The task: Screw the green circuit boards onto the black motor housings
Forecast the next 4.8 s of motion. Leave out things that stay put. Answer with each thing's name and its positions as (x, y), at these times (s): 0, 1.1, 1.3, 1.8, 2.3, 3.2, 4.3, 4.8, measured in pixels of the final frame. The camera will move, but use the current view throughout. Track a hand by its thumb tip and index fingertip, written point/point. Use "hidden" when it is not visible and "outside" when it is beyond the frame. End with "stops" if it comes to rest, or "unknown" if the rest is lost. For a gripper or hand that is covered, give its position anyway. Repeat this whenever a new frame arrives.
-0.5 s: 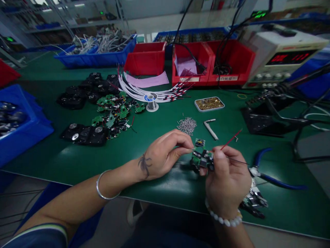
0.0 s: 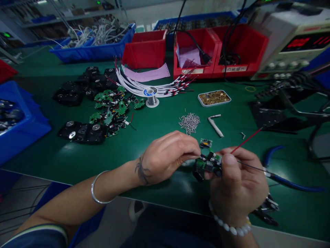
green circuit board with red and black wires: (209, 164) (202, 160) (202, 160) (199, 158) (199, 157) (163, 169) (166, 168) (166, 169)
black motor housing with silver disc: (96, 133) (96, 133) (96, 133) (96, 133) (89, 136) (165, 174) (166, 170) (166, 171)
left hand: (198, 158)/(201, 156) (196, 155)/(192, 152) (196, 157)/(191, 153) (195, 158)/(189, 143) (99, 146)/(95, 129) (166, 172)/(164, 161) (169, 174)/(162, 166) (165, 178)/(162, 163)
right hand: (222, 151)/(225, 151) (214, 148)/(219, 150) (212, 148)/(217, 149) (211, 147)/(216, 149) (209, 142)/(212, 143) (193, 150)/(193, 144) (182, 156)/(182, 153) (176, 162)/(172, 161)

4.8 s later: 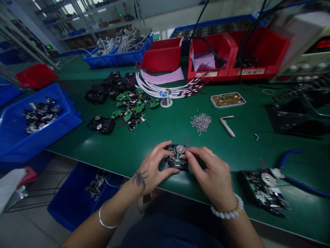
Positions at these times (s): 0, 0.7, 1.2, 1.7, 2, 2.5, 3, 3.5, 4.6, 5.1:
green circuit board with red and black wires: (178, 158) (238, 190) (267, 186) stops
black motor housing with silver disc: (178, 160) (238, 192) (265, 188) stops
black motor housing with silver disc: (107, 126) (107, 126) (107, 126) (117, 144) (167, 168) (180, 167) (190, 169) (189, 171) (189, 168) (188, 167)
black motor housing with silver disc: (95, 124) (95, 124) (95, 124) (95, 124) (95, 124) (134, 164) (170, 164) (169, 159) (166, 161) (166, 157)
black motor housing with fitted circuit board: (265, 191) (267, 192) (304, 193) stops
left hand: (176, 169)/(174, 156) (236, 204)/(233, 188) (217, 166)/(201, 135) (125, 152)/(120, 143) (120, 130)/(115, 123) (122, 169)/(138, 157) (175, 183)/(173, 156) (168, 174)/(166, 164) (169, 179)/(159, 156) (171, 175)/(165, 157)
right hand: (187, 154)/(183, 153) (290, 211)/(277, 193) unknown

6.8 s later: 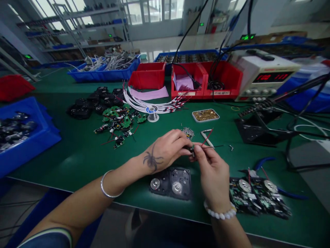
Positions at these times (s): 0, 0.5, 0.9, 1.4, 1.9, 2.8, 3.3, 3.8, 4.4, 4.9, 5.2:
green circuit board with red and black wires: (192, 149) (217, 143) (214, 142) (208, 141) (194, 147) (181, 159) (183, 155) (180, 158) (181, 161) (184, 155) (184, 157)
left hand: (193, 154)/(193, 148) (187, 124)/(188, 124) (195, 143)/(192, 142) (181, 135)/(179, 133) (182, 129)/(183, 130) (182, 152)/(182, 151) (167, 145)/(165, 144) (172, 143)/(171, 144) (182, 158)/(180, 156) (166, 153)/(163, 153) (175, 148)/(175, 146)
right hand: (195, 145)/(191, 146) (231, 145)/(225, 143) (227, 143)/(219, 142) (219, 143)/(215, 141) (203, 144)/(200, 138) (187, 148)/(180, 147) (189, 146)/(184, 145) (184, 148)/(179, 149) (183, 149)/(178, 148) (189, 146)/(185, 145) (189, 146)/(184, 145)

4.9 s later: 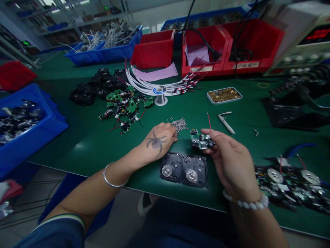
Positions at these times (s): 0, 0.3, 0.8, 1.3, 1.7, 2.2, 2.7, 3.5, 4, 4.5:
black motor housing with silver disc: (195, 171) (195, 171) (195, 171) (195, 171) (195, 171) (195, 171) (195, 171) (206, 181) (206, 177) (201, 177)
green circuit board with red and black wires: (201, 141) (200, 143) (204, 143) (204, 140) (203, 140) (203, 142) (192, 127) (197, 172) (208, 180) (204, 180)
left hand: (177, 139)/(174, 139) (191, 132)/(191, 130) (196, 141)/(200, 141) (178, 135)/(177, 135) (192, 136)/(195, 133) (193, 139)/(200, 136) (193, 135)/(189, 124) (197, 183)/(193, 167) (205, 189)/(203, 183) (200, 191)/(201, 175)
right hand: (208, 129)/(202, 129) (207, 131)/(200, 130) (209, 131)/(202, 130) (213, 129)/(206, 129) (213, 130)/(205, 129) (212, 130)/(205, 129) (201, 148)/(207, 125) (209, 205)/(214, 191) (223, 207)/(219, 202) (222, 207)/(218, 188)

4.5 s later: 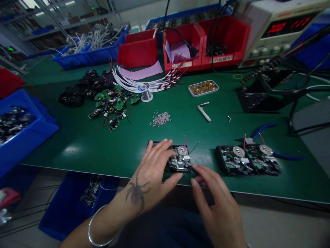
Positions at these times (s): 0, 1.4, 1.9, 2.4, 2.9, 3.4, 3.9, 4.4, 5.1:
black motor housing with silver disc: (180, 160) (214, 161) stops
green circuit board with red and black wires: (180, 160) (215, 160) stops
green circuit board with red and black wires: hidden hidden (118, 134) (160, 136) (167, 121) (165, 131) (162, 134) (165, 132) (162, 134)
left hand: (177, 170)/(177, 156) (210, 177)/(193, 143) (122, 133)/(120, 131) (158, 144)/(160, 128) (153, 119)/(150, 112) (150, 118)/(151, 121) (161, 127)/(163, 125) (149, 115)/(148, 114) (161, 127)/(162, 129)

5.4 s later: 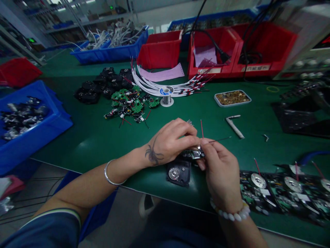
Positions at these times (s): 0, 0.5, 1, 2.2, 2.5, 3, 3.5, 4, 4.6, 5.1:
black motor housing with silver disc: (178, 172) (178, 172) (178, 172) (178, 172) (178, 172) (178, 172) (178, 172) (178, 172) (185, 170) (195, 162)
green circuit board with red and black wires: (194, 152) (198, 146) (198, 148) (202, 145) (201, 146) (200, 145) (200, 147) (201, 148) (212, 142) (201, 144)
left hand: (197, 143)/(196, 146) (173, 132)/(173, 133) (193, 138)/(195, 138) (175, 131)/(175, 130) (176, 131)/(175, 133) (182, 123)/(184, 125) (195, 138)/(195, 139) (198, 145)/(199, 146) (182, 182)/(189, 161) (199, 157)/(196, 126)
right hand: (200, 138)/(194, 144) (206, 136)/(199, 141) (205, 137)/(199, 141) (210, 136)/(203, 140) (211, 136)/(204, 141) (210, 136)/(203, 140) (209, 136)/(203, 141) (210, 136)/(203, 141) (225, 135)/(217, 136) (213, 135)/(209, 136)

